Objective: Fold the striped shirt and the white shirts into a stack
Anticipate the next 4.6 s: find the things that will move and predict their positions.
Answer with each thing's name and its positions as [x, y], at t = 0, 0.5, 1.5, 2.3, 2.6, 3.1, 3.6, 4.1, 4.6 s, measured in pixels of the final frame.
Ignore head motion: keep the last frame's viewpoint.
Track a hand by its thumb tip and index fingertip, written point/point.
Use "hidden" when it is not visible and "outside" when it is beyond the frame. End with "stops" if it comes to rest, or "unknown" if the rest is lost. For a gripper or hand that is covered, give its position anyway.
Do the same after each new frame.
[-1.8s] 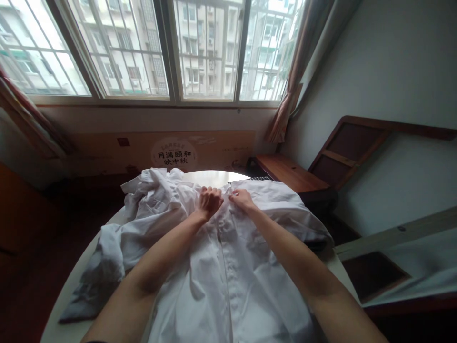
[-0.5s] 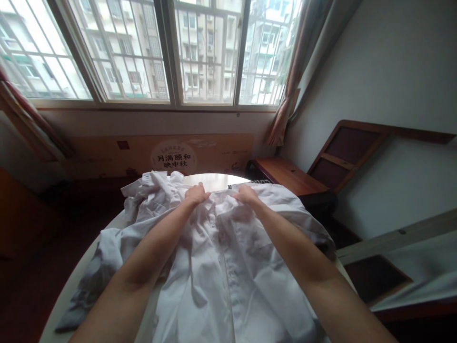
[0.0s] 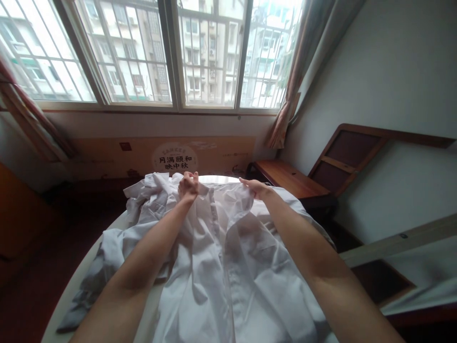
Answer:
white button-up shirt: [226, 270] [226, 274] [225, 270] [227, 277] [226, 281] [225, 281] [226, 281] stops
left hand: [195, 173]/[193, 176] [201, 178]/[198, 176] [205, 189]/[206, 177] [212, 206]/[211, 204] [212, 206]/[209, 203] [212, 205]/[210, 206] [209, 205]/[210, 206] [210, 199]/[211, 201] [212, 199]/[213, 200]
right hand: [238, 182]/[241, 187] [222, 191]/[227, 189] [235, 192]/[231, 188] [229, 199]/[228, 192] [215, 203]/[222, 202] [220, 199]/[217, 199] [215, 207]/[214, 205] [218, 198]/[216, 197] [216, 200]/[214, 199]

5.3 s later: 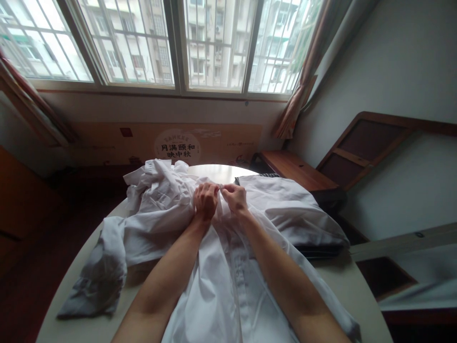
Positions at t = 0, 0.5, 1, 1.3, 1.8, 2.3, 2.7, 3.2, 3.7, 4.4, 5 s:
white button-up shirt: [231, 272] [231, 271] [231, 271] [231, 271] [231, 272] [231, 271] [231, 271] [231, 272] [231, 270] [233, 266] [230, 261]
left hand: [217, 189]/[217, 190] [216, 189]/[217, 190] [218, 189]/[220, 190] [218, 190]/[221, 190] [218, 191]/[220, 190] [218, 190]/[219, 188] [217, 190]/[219, 189] [219, 190]/[217, 187] [213, 192]/[214, 186] [216, 184]/[210, 178] [202, 170]/[206, 164]
right hand: [222, 189]/[220, 188] [222, 188]/[218, 189] [222, 191]/[219, 190] [222, 191]/[220, 190] [221, 192]/[220, 195] [222, 190]/[220, 191] [221, 191]/[219, 190] [223, 190]/[220, 191] [236, 181]/[237, 178] [240, 187]/[235, 177] [241, 168]/[247, 169]

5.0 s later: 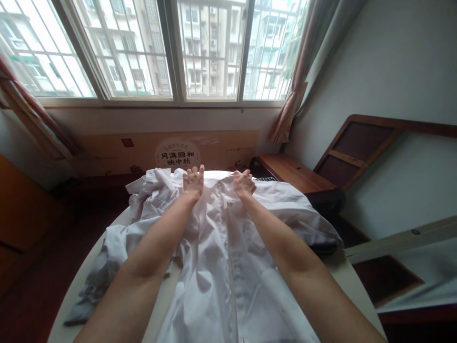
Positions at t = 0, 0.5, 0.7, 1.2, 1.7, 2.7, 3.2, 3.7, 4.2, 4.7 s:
white button-up shirt: [228, 264] [227, 268] [227, 277] [227, 280] [232, 282] stops
left hand: [200, 177]/[204, 171] [221, 252]/[221, 228] [220, 253]/[219, 228] [220, 245]/[220, 226] [230, 238]/[232, 227] [218, 223]/[219, 223] [220, 213]/[220, 215] stops
right hand: [237, 174]/[242, 174] [227, 278]/[229, 261] [231, 279]/[233, 280] [237, 307]/[238, 305] outside [224, 219]/[228, 216] [228, 210]/[226, 212] [226, 212]/[222, 211] [226, 214]/[222, 213] [227, 216]/[222, 214]

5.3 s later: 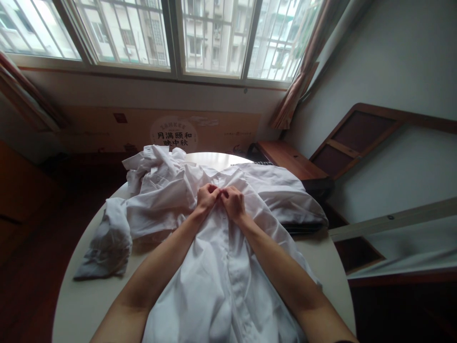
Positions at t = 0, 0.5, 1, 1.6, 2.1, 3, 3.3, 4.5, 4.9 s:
white button-up shirt: [226, 252] [226, 252] [225, 251] [225, 251] [225, 252] [228, 258] [228, 261] [221, 224] [221, 228]
left hand: [220, 190]/[219, 191] [219, 191]/[218, 190] [219, 189]/[216, 188] [223, 191]/[218, 191] [218, 190]/[215, 188] [223, 232]/[220, 208] [219, 245]/[213, 214] [213, 200]/[211, 185] [218, 242]/[217, 218]
right hand: [222, 193]/[219, 193] [222, 193]/[219, 194] [222, 191]/[219, 192] [223, 192]/[220, 192] [221, 191]/[220, 191] [236, 226]/[235, 209] [236, 222]/[236, 209] [227, 196]/[228, 181] [224, 217]/[223, 206]

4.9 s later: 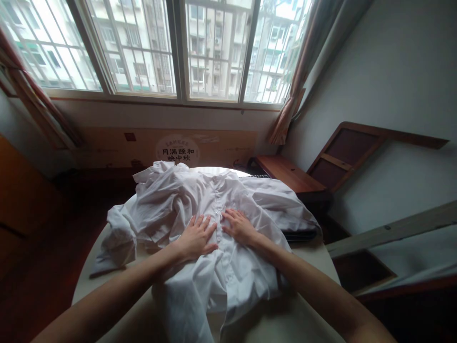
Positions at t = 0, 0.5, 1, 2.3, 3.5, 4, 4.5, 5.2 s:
left hand: [217, 249]/[217, 227] [215, 213]/[216, 214] [218, 213]/[217, 213] unknown
right hand: [223, 226]/[222, 216] [220, 211]/[221, 210] [223, 210]/[222, 210] [221, 211]/[218, 210] [218, 208]/[216, 211] [219, 206]/[218, 208] [219, 208]/[219, 209] [239, 299]/[231, 297]

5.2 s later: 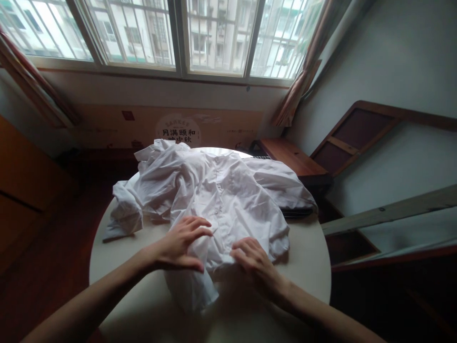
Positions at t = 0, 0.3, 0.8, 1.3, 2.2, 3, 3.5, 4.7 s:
white button-up shirt: [221, 210] [222, 201] [221, 203] [221, 209] [221, 231] [220, 239] [220, 237] [220, 233]
left hand: [206, 267]/[215, 239] [194, 261]/[200, 256] [170, 207]/[165, 210] [188, 223]/[186, 219] [212, 239]/[215, 222] [162, 254]/[166, 236] unknown
right hand: [237, 261]/[230, 260] [254, 203]/[252, 207] [246, 256]/[237, 241] [270, 209]/[268, 202] [277, 225]/[276, 228] [249, 249]/[241, 235] [241, 241]/[236, 232] [219, 211]/[224, 207]

